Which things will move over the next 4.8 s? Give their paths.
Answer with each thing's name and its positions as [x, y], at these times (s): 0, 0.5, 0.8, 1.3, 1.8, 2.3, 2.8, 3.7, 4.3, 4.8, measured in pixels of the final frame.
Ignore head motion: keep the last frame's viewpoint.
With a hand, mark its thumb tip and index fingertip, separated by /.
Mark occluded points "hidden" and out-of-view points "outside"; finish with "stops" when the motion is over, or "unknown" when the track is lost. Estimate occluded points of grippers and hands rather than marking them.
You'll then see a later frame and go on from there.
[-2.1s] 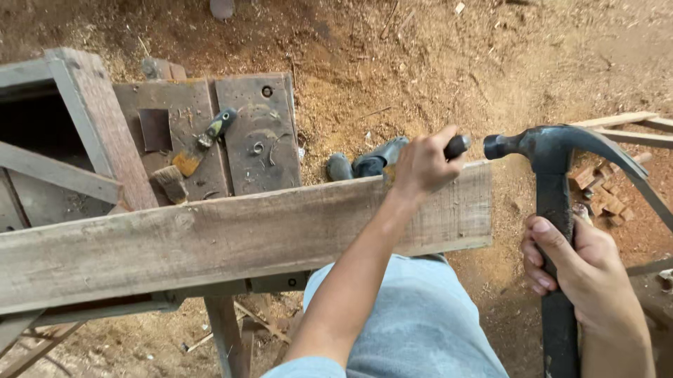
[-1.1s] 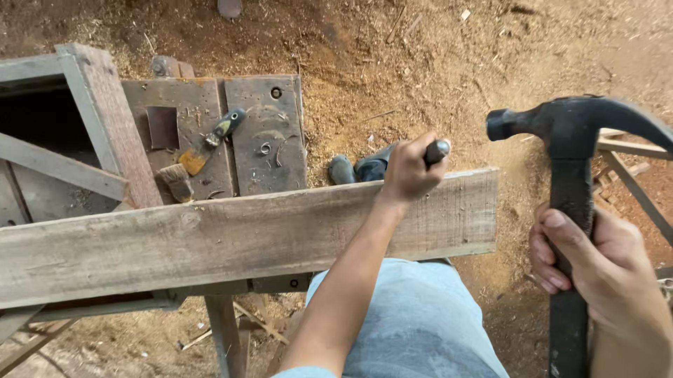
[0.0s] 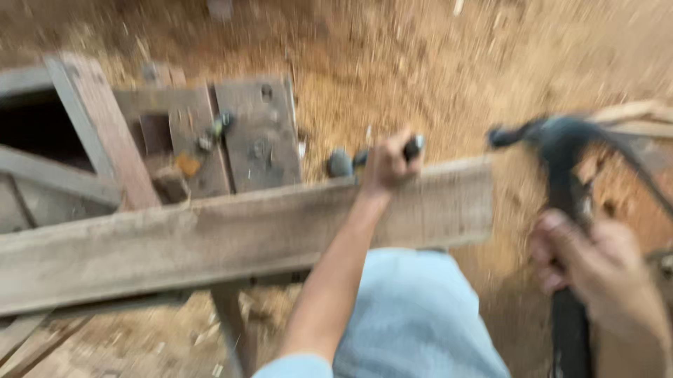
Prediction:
black claw hammer: [563, 200] [563, 194] [591, 175] [601, 200] [598, 196] [580, 203] [505, 205] [529, 206] [573, 203] [639, 201]
chisel with black and yellow handle: [397, 159] [423, 156] [418, 154] [435, 145] [430, 157] [424, 161] [408, 158] [411, 163] [397, 165] [399, 161]
left hand: [415, 153]/[410, 157] [442, 137]/[438, 139] [433, 142]/[430, 153] [454, 131]/[452, 137] [450, 142]/[446, 151] [445, 142]/[439, 154] [432, 147]/[428, 158] [431, 152]/[431, 157] [421, 147]/[420, 155] [424, 141]/[422, 149]
right hand: [550, 238]/[542, 252] [558, 202]/[551, 224] [548, 204]/[533, 221] [575, 215]/[564, 225] [570, 211]/[561, 224] [552, 222]/[545, 241] [486, 223]/[491, 244] [508, 224]/[513, 241] [542, 213]/[535, 229] [611, 229]/[596, 235]

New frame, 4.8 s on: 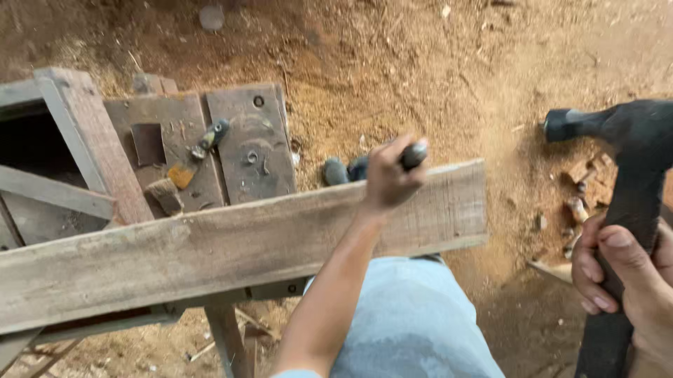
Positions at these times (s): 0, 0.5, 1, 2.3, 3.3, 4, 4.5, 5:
black claw hammer: [633, 208] [598, 200] [576, 194] [533, 189] [599, 162] [622, 164] [563, 181] [596, 194]
chisel with black and yellow handle: [399, 165] [421, 154] [422, 159] [406, 148] [422, 152] [426, 155] [423, 160] [425, 151]
left hand: [423, 146]/[421, 153] [444, 147]/[440, 155] [446, 145]/[442, 152] [428, 133]/[426, 140] [445, 130]/[439, 141] [447, 144]/[440, 150] [441, 136]/[436, 146] [445, 133]/[441, 142]
right hand: [606, 235]/[592, 242] [569, 219]/[558, 234] [546, 215]/[539, 227] [521, 198]/[519, 226] [564, 177]/[554, 194] [572, 186]/[560, 207] [530, 189]/[530, 204] [585, 223]/[569, 230]

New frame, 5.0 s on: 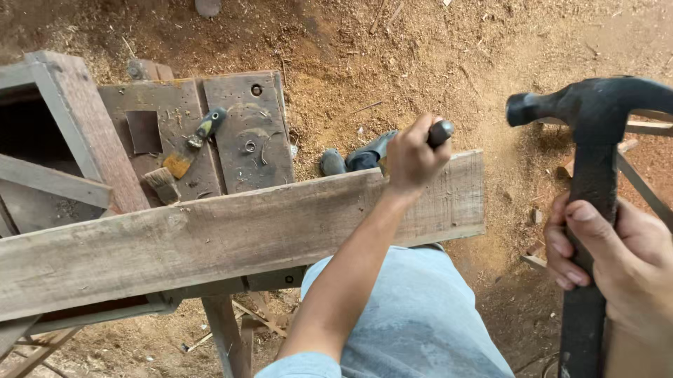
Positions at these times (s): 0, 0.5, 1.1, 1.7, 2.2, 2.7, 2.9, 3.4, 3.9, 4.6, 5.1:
black claw hammer: [593, 187] [598, 165] [563, 185] [590, 158] [528, 164] [587, 158] [507, 167] [544, 175] [559, 187] [532, 207] [507, 223]
chisel with black and yellow handle: [423, 145] [415, 148] [412, 145] [407, 141] [404, 146] [409, 145] [413, 139] [409, 147] [417, 153] [409, 155] [392, 151]
left hand: [443, 126]/[438, 136] [435, 129]/[430, 141] [430, 125]/[423, 139] [425, 131]/[423, 141] [425, 124]/[420, 135] [430, 133]/[425, 144] [432, 133]/[429, 141] [426, 131]/[427, 137] [438, 140]/[436, 145] [429, 145]/[424, 149] [415, 139]/[411, 150]
right hand: [582, 216]/[565, 223] [567, 181]/[553, 196] [552, 210]/[535, 220] [566, 190]/[565, 205] [508, 171]/[506, 189] [546, 181]/[547, 198] [494, 187]/[508, 206] [521, 189]/[518, 205] [530, 212]/[530, 225] [516, 232]/[518, 245] [486, 241]/[494, 260]

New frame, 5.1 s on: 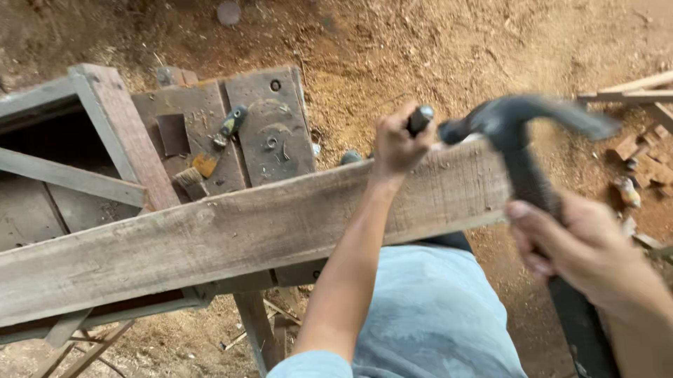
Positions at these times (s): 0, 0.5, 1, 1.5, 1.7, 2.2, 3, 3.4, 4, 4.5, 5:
black claw hammer: [531, 191] [579, 171] [511, 178] [482, 173] [562, 171] [515, 206] [539, 176] [532, 172] [442, 163] [483, 176] [499, 170]
chisel with black and yellow handle: [407, 133] [400, 142] [409, 153] [398, 140] [408, 141] [388, 145] [391, 150] [381, 149] [370, 131] [380, 143] [382, 145]
left hand: [429, 119]/[426, 131] [421, 137]/[422, 146] [431, 131]/[428, 138] [421, 131]/[420, 130] [430, 134]/[423, 133] [410, 132]/[404, 144] [410, 134]/[411, 141] [399, 131]/[399, 138] [383, 119]/[386, 126] [397, 124]/[396, 134] [404, 131]/[405, 135]
right hand: [510, 212]/[520, 232] [555, 199]/[567, 225] [500, 196]/[512, 209] [476, 203]/[490, 219] [536, 187]/[540, 193] [503, 234]/[508, 245] [513, 200]/[510, 207] [507, 196]/[507, 207] [429, 178]/[442, 198] [459, 192]/[462, 200] [485, 196]/[483, 211]

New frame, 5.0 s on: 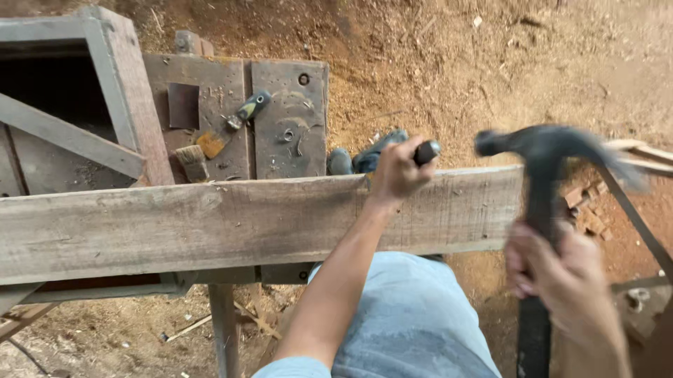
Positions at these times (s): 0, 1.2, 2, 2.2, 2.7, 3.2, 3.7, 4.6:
black claw hammer: [539, 213] [522, 217] [540, 240] [527, 244] [550, 233] [526, 228] [488, 222] [533, 207]
chisel with black and yellow handle: [408, 163] [420, 162] [414, 175] [420, 175] [416, 170] [412, 172] [392, 166] [396, 157]
left hand: [433, 154]/[434, 158] [443, 161]/[443, 164] [441, 167]/[434, 174] [449, 174]/[436, 177] [440, 180]/[439, 182] [436, 169]/[435, 172] [423, 160]/[420, 161] [422, 149]/[415, 149]
right hand: [523, 235]/[515, 248] [525, 231]/[520, 249] [518, 247]/[519, 266] [510, 246]/[512, 267] [529, 249]/[521, 263] [505, 234]/[505, 257] [490, 234]/[491, 252] [518, 220]/[511, 233]

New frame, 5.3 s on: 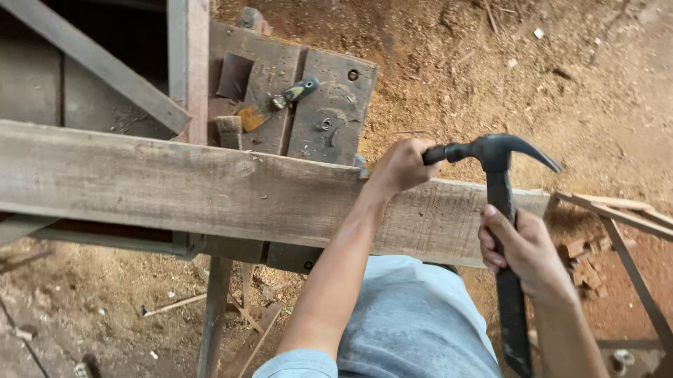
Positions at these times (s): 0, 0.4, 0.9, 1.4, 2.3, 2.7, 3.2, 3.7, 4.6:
black claw hammer: [502, 208] [506, 206] [509, 215] [530, 175] [537, 195] [532, 200] [498, 203] [498, 215] [510, 193]
chisel with black and yellow handle: [409, 163] [408, 162] [393, 148] [386, 138] [412, 157] [416, 161] [406, 160] [400, 163] [371, 147]
left hand: [434, 165]/[430, 172] [432, 158]/[427, 169] [420, 150]/[412, 156] [406, 135]/[397, 144] [439, 159]/[437, 162] [439, 166]/[437, 168] [428, 162]/[428, 167] [427, 158]/[423, 163] [396, 148]/[391, 155]
right hand: [505, 214]/[499, 231] [505, 217]/[501, 234] [501, 227]/[493, 239] [511, 180]/[501, 202] [516, 201]/[507, 218] [507, 210]/[500, 229] [504, 216]/[500, 233] [496, 221]/[485, 238] [503, 205]/[491, 221]

